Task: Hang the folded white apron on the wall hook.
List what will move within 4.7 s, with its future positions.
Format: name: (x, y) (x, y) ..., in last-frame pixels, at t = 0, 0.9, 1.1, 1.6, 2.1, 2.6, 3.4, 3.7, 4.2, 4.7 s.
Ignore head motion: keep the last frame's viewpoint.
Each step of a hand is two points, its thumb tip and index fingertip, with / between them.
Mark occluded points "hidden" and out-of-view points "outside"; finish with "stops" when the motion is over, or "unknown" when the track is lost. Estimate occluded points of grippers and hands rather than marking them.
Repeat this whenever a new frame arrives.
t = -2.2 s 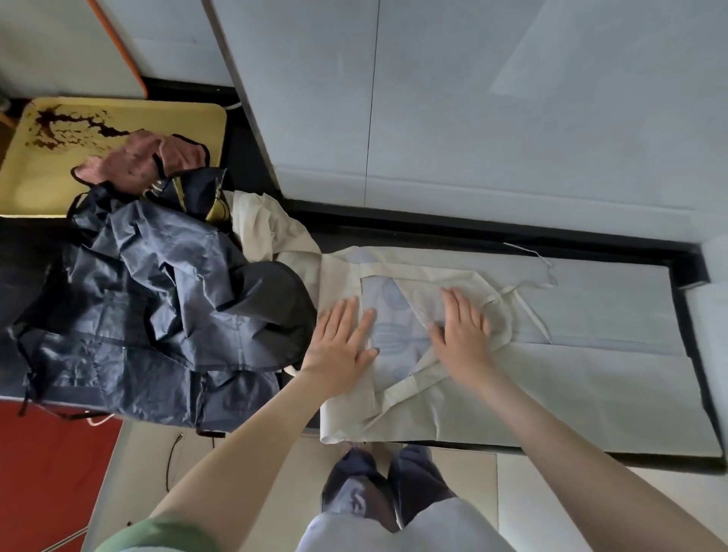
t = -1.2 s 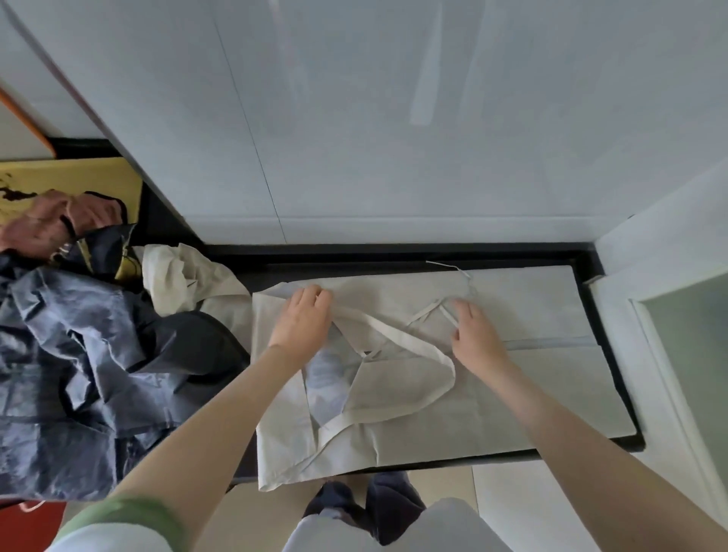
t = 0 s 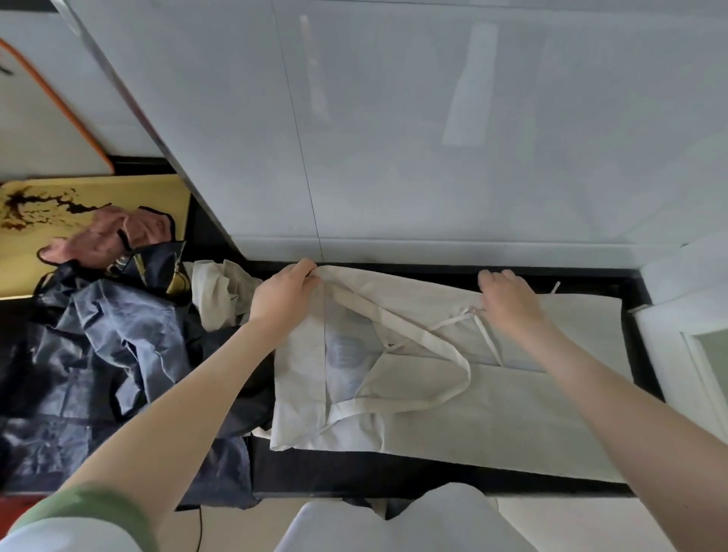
white printed apron: (455, 370) (456, 374) (457, 372) (461, 371) (460, 373) (453, 374) (456, 374) (455, 377) (456, 380) (454, 390)
left hand: (312, 271)/(311, 270) (348, 298)/(335, 283) (370, 322)/(370, 293) (404, 346)/(400, 332) (397, 345)/(398, 343) (393, 348)/(395, 340) (334, 315)/(362, 285) (360, 309)/(358, 307) (336, 307)/(344, 292) (349, 310)/(350, 300)
right hand: (493, 295)/(485, 285) (461, 330)/(454, 330) (461, 320)/(459, 322) (425, 354)/(406, 323) (431, 343)/(429, 336) (542, 293)/(535, 295) (470, 301)/(460, 284) (461, 316)/(450, 296) (448, 311)/(446, 292) (456, 308)/(460, 310)

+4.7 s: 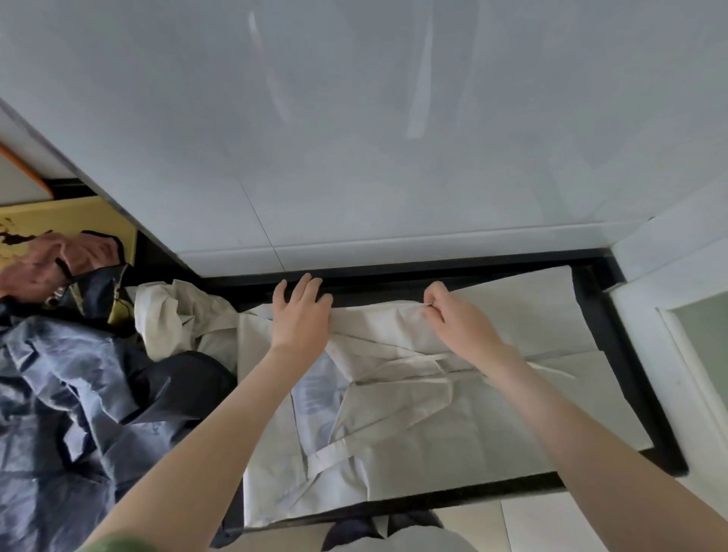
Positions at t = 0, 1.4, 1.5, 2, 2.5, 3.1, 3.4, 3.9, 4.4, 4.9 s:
white printed apron: (432, 393) (420, 366) (417, 363) (432, 381) (449, 373) (467, 386) (465, 388) (443, 386) (434, 400) (437, 402)
left hand: (316, 319)/(317, 309) (394, 345)/(439, 317) (417, 338)/(467, 317) (460, 323)/(448, 323) (383, 315)/(374, 301) (318, 338)/(297, 341) (324, 340)/(307, 359) (299, 337)/(300, 313) (466, 346)/(460, 332) (500, 352)/(491, 355)
right hand: (427, 306)/(431, 308) (565, 319)/(597, 316) (570, 309)/(611, 307) (590, 297)/(583, 305) (584, 339)/(602, 303) (383, 354)/(387, 345) (392, 357)/(398, 355) (414, 342)/(411, 310) (522, 368)/(512, 334) (580, 359)/(575, 361)

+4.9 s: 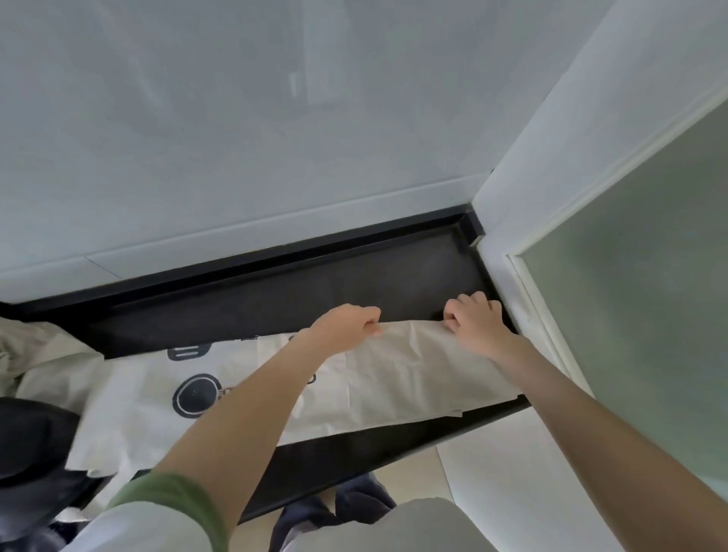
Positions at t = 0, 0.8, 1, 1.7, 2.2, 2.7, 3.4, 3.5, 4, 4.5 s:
white printed apron: (318, 385) (316, 349) (316, 350) (305, 355) (313, 358) (312, 349) (324, 340) (319, 341) (313, 345) (307, 345)
left hand: (372, 323)/(362, 328) (356, 321)/(341, 294) (333, 390)/(330, 334) (322, 305)/(337, 290) (370, 283)/(365, 282) (357, 277)/(355, 271) (265, 406)/(271, 360) (257, 382)/(270, 353) (239, 290)/(247, 295) (238, 295)/(243, 295)
right hand: (449, 314)/(447, 317) (443, 284)/(451, 260) (416, 309)/(422, 289) (424, 288)/(410, 264) (422, 283)/(413, 289) (434, 270)/(425, 268) (358, 351)/(360, 357) (359, 334)/(357, 333) (330, 348)/(335, 304) (337, 353)/(339, 345)

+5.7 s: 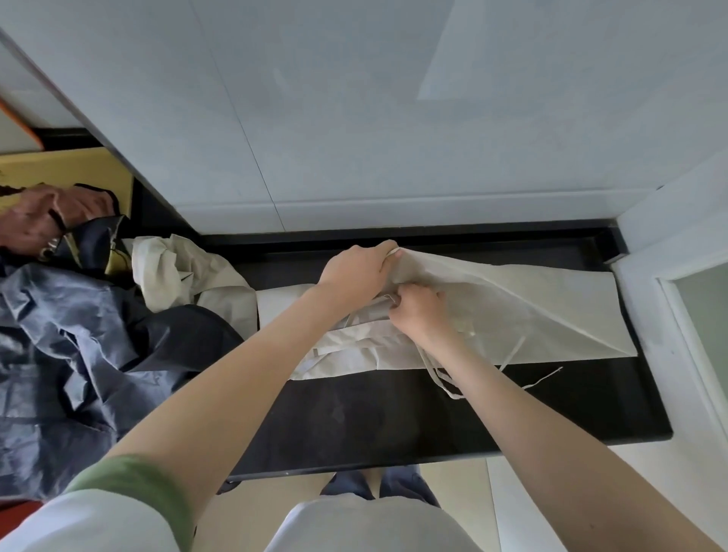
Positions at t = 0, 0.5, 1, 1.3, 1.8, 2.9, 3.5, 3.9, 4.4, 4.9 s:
left hand: (394, 244)/(389, 248) (389, 243)/(383, 250) (383, 249)/(384, 245) (391, 242)/(389, 241) (402, 231)/(401, 227) (338, 375)/(380, 336) (384, 340)/(393, 309) (400, 350)/(397, 304) (353, 329)/(363, 295) (326, 336)/(326, 302)
right hand: (398, 301)/(400, 297) (444, 267)/(439, 224) (490, 213)/(514, 188) (432, 285)/(424, 275) (383, 330)/(380, 330) (394, 377)/(390, 371) (445, 356)/(435, 312) (492, 340)/(483, 321) (403, 381)/(419, 378) (324, 402)/(345, 417)

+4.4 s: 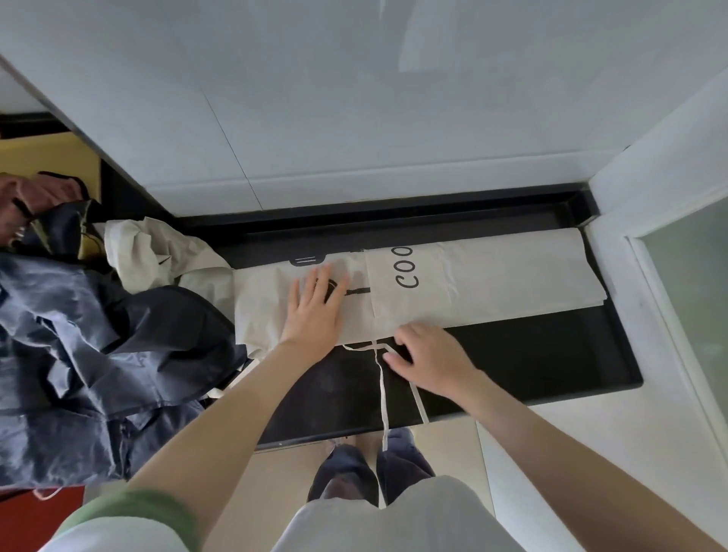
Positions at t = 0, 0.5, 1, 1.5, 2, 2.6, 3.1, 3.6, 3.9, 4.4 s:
white printed apron: (419, 290) (414, 293) (425, 295) (431, 297) (429, 297) (433, 300) (444, 296) stops
left hand: (336, 305)/(343, 270) (310, 312)/(307, 280) (267, 312)/(234, 298) (278, 311)/(278, 317) (261, 317)/(269, 319) (285, 277)/(306, 285) (302, 280)/(304, 264) (335, 305)/(327, 273) (341, 301)/(339, 272) (357, 320)/(352, 280)
right hand: (386, 350)/(402, 346) (311, 375)/(332, 388) (355, 330)/(352, 296) (306, 358)/(298, 311) (315, 362)/(304, 328) (298, 286)/(288, 300) (332, 295)/(329, 290) (345, 301)/(354, 311) (362, 289)/(364, 299) (357, 299)/(362, 293)

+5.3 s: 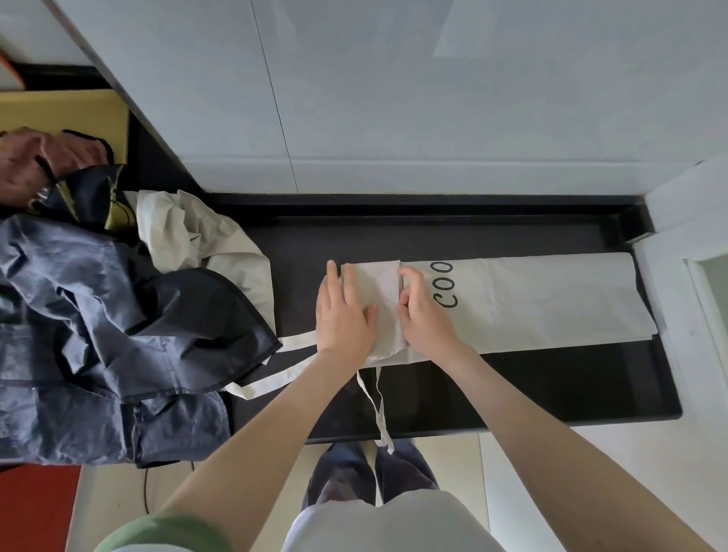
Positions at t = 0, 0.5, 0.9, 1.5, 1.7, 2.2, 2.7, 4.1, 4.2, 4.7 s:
white printed apron: (495, 305) (493, 311) (484, 311) (486, 309) (480, 307) (477, 307) (465, 298) (448, 304) stops
left hand: (369, 305)/(347, 270) (380, 286)/(380, 290) (398, 288)/(387, 273) (372, 295)/(377, 299) (379, 300)/(371, 295) (367, 291)/(362, 281) (394, 265)/(394, 255) (374, 277)/(383, 290) (378, 283)/(368, 292) (397, 299)/(383, 263)
right hand: (401, 301)/(399, 270) (381, 286)/(372, 296) (402, 280)/(379, 290) (396, 302)/(387, 300) (394, 298)/(395, 298) (395, 298)/(397, 286) (394, 268)/(385, 267) (392, 286)/(395, 279) (395, 283)/(407, 283) (407, 298)/(420, 270)

